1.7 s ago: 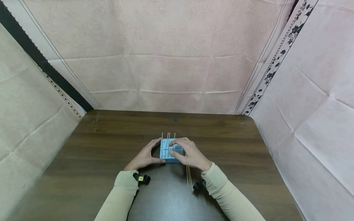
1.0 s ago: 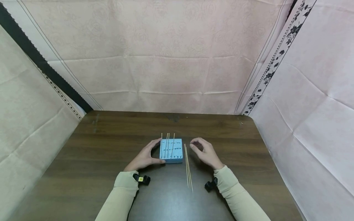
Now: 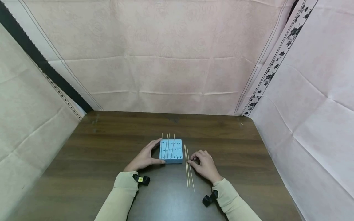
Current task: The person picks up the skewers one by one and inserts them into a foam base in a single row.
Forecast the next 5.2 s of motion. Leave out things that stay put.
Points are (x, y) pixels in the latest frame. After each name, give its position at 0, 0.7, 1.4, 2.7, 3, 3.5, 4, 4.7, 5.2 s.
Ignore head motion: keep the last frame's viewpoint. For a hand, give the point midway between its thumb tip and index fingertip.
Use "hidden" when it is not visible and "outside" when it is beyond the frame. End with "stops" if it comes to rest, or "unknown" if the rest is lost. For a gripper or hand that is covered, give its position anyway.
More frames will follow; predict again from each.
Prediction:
thin wooden skewer: (190, 168) (198, 160) (201, 156) (200, 149) (200, 148) (199, 146) (193, 138) (182, 141) (179, 142)
right hand: (189, 162) (194, 156) (199, 155) (198, 148) (197, 147) (195, 144) (191, 139) (181, 142) (177, 143)

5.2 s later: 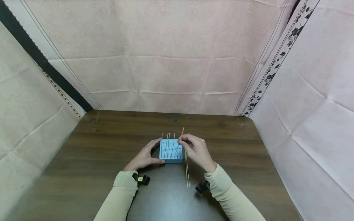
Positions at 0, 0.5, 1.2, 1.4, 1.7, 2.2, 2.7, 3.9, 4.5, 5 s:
thin wooden skewer: (187, 165) (187, 165) (187, 165) (187, 165) (187, 165) (187, 165) (187, 166) (209, 156) (213, 155) (212, 152)
right hand: (177, 143) (174, 147) (173, 148) (175, 148) (183, 148) (189, 158) (186, 164) (206, 154) (211, 155) (210, 152)

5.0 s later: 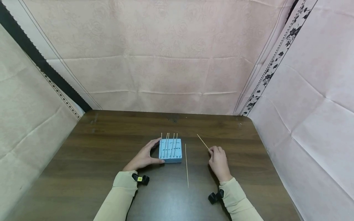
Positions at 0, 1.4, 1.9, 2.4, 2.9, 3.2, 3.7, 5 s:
thin wooden skewer: (211, 152) (192, 139) (185, 140) (184, 142) (178, 146) stops
thin wooden skewer: (187, 165) (187, 165) (187, 165) (187, 165) (187, 165) (187, 165) (187, 165) (194, 161)
right hand: (209, 152) (189, 143) (183, 143) (181, 145) (176, 150) (176, 151) (176, 151) (192, 158)

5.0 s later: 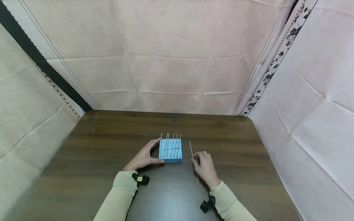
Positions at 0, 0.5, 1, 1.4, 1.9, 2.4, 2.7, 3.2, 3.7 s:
thin wooden skewer: (194, 161) (211, 153) (210, 153) (209, 152) (199, 147) (188, 140) (187, 140) (184, 143) (181, 147)
right hand: (192, 158) (207, 152) (206, 150) (204, 150) (196, 146) (186, 141) (185, 140) (182, 143) (179, 148)

